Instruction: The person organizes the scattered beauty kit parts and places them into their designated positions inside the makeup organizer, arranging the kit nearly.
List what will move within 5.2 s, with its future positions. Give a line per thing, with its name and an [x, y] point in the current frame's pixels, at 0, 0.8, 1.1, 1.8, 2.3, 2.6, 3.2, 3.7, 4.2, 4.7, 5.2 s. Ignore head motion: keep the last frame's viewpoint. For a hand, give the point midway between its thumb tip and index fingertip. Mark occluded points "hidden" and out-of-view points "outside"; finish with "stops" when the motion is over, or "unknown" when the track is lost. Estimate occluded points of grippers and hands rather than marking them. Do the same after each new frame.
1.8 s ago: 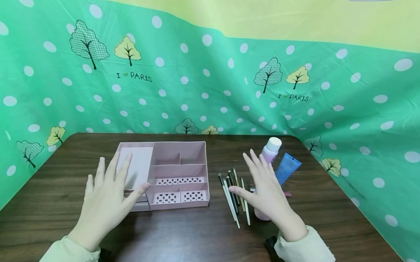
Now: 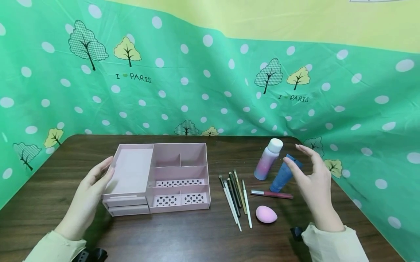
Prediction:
blue cosmetic tube: [284, 174] [285, 174] [285, 173] [285, 174] [285, 174] [285, 173] [286, 172] [290, 166] [290, 163] [281, 163] [274, 163]
right hand: [299, 152] [298, 162] [296, 165] [292, 169] [290, 171] [291, 171] [293, 170] [297, 166] [297, 162] [288, 162] [281, 159]

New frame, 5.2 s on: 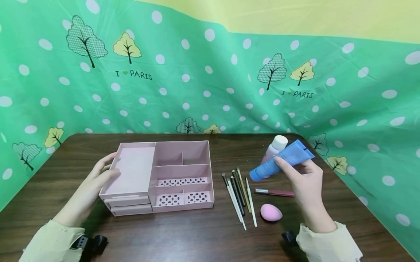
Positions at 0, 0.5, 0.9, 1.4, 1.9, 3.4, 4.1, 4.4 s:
blue cosmetic tube: [282, 162] [269, 153] [258, 147] [244, 136] [231, 133] [184, 139] [177, 140] [176, 144]
right hand: [286, 157] [274, 148] [261, 142] [247, 132] [234, 130] [185, 139] [178, 138] [177, 141]

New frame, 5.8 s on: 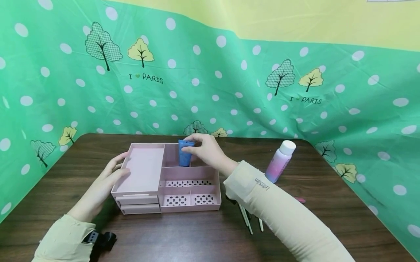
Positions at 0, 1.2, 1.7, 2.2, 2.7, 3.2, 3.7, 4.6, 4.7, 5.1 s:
right hand: [188, 146] [223, 143] [238, 147] [249, 150] [263, 146] [280, 142] [292, 139] [300, 139] stops

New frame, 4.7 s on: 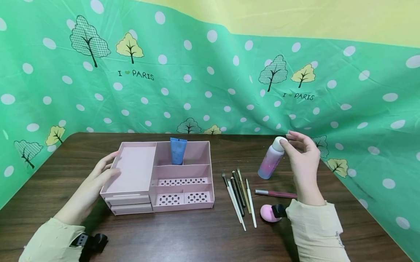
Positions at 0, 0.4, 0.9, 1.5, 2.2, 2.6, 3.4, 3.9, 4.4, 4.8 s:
pink and blue bottle with white cap: [272, 159] [272, 159] [272, 159] [271, 159] [274, 160] [273, 160] [271, 156] [266, 155] [257, 155] [256, 156]
right hand: [292, 136] [293, 137] [291, 138] [287, 142] [287, 146] [284, 146] [283, 143] [277, 142] [270, 142] [269, 144]

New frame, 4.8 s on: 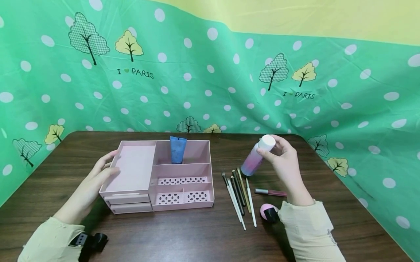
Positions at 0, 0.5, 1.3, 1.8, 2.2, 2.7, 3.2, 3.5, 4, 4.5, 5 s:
pink and blue bottle with white cap: [257, 156] [255, 156] [253, 152] [248, 150] [241, 149] [236, 143] [225, 139] [220, 138] [217, 139] [216, 141] [211, 144]
right hand: [269, 143] [268, 143] [268, 140] [265, 140] [257, 140] [255, 133] [242, 128] [237, 127] [232, 129] [232, 131] [225, 134]

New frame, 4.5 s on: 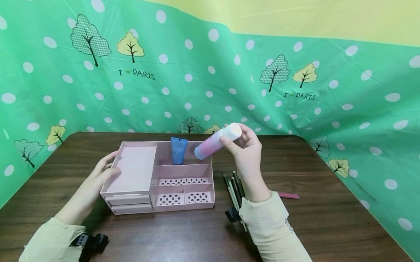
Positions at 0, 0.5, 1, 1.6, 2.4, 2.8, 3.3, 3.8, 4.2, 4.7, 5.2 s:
pink and blue bottle with white cap: [217, 142] [212, 145] [209, 147] [206, 150] [206, 151] [205, 151] [204, 150] [204, 151] [203, 151] stops
right hand: [233, 131] [226, 135] [222, 139] [218, 142] [217, 142] [217, 142] [215, 141] [214, 142] [212, 143] stops

